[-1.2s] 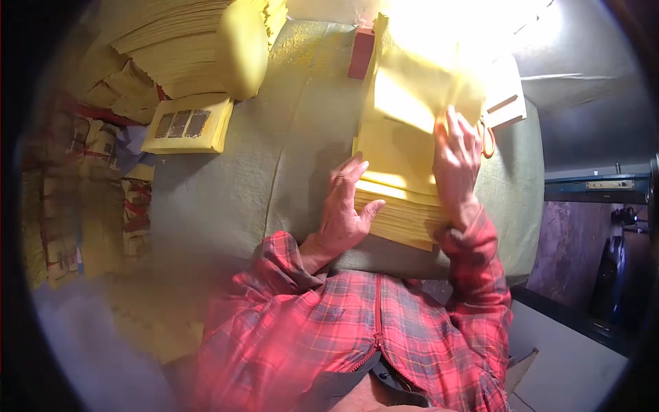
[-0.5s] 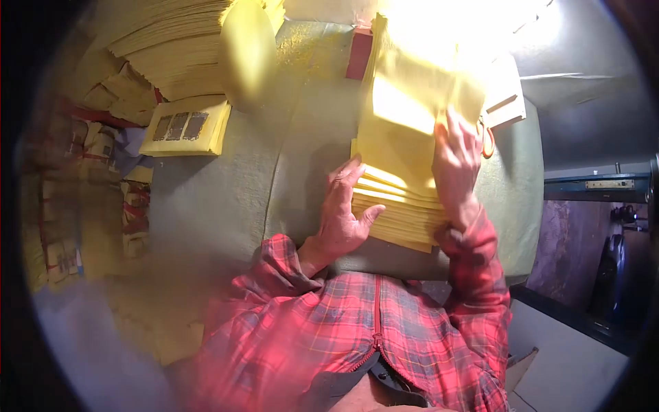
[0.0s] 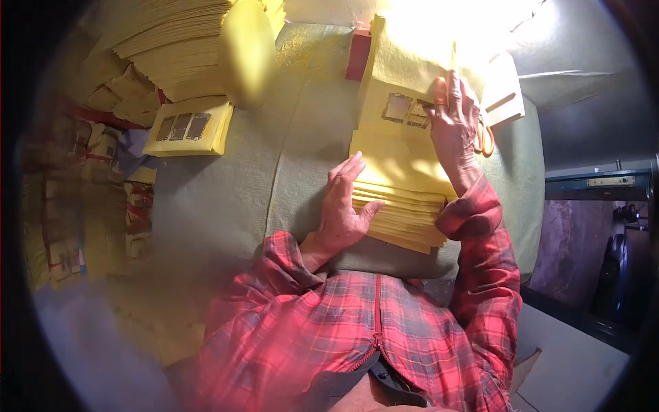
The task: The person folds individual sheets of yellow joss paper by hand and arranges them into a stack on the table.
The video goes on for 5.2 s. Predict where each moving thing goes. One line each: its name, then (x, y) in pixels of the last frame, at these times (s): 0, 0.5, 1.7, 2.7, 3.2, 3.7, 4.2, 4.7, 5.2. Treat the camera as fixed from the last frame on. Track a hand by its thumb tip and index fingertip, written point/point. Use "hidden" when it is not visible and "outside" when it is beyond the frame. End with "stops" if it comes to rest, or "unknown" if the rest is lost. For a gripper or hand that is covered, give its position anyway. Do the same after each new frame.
yellow joss paper sheet: hidden hidden (426, 139) (433, 89) hidden hidden hidden hidden hidden
yellow joss paper sheet: hidden hidden hidden (415, 171) (424, 87) (434, 83) hidden hidden hidden
yellow joss paper sheet: hidden hidden hidden hidden (411, 170) (407, 161) (427, 85) hidden hidden
yellow joss paper sheet: hidden hidden hidden hidden hidden hidden (410, 169) (417, 139) (430, 91)
right hand: (440, 108)/(438, 85) (422, 145)/(423, 118) (441, 179)/(441, 168) (448, 145)/(446, 126) (453, 84)/(456, 69) (446, 164)/(440, 159) (457, 80)/(460, 66) (456, 148)/(464, 137) (421, 153)/(425, 120)

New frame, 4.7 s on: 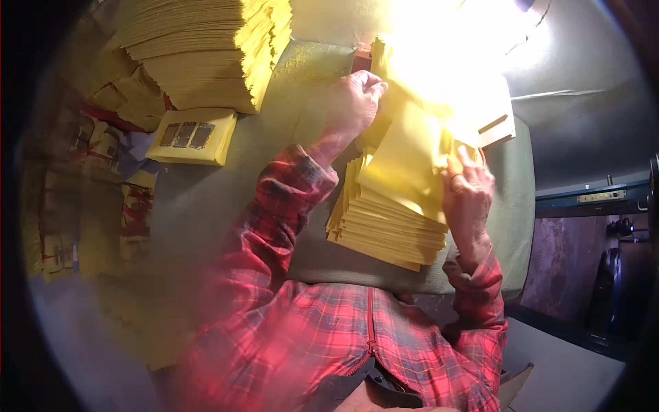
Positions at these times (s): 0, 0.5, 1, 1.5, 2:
yellow joss paper sheet: (410, 160) (424, 114) (424, 114) hidden hidden
yellow joss paper sheet: hidden (394, 185) (396, 176) (421, 115) (418, 111)
left hand: (383, 82)/(380, 88) (387, 88)/(379, 89) (369, 174)/(359, 155) (373, 201)/(360, 167) (402, 199)/(406, 164)
right hand: (447, 169)/(455, 158) (414, 172)/(419, 142) (419, 209)/(415, 185) (436, 161)/(438, 142) (398, 201)/(402, 179)

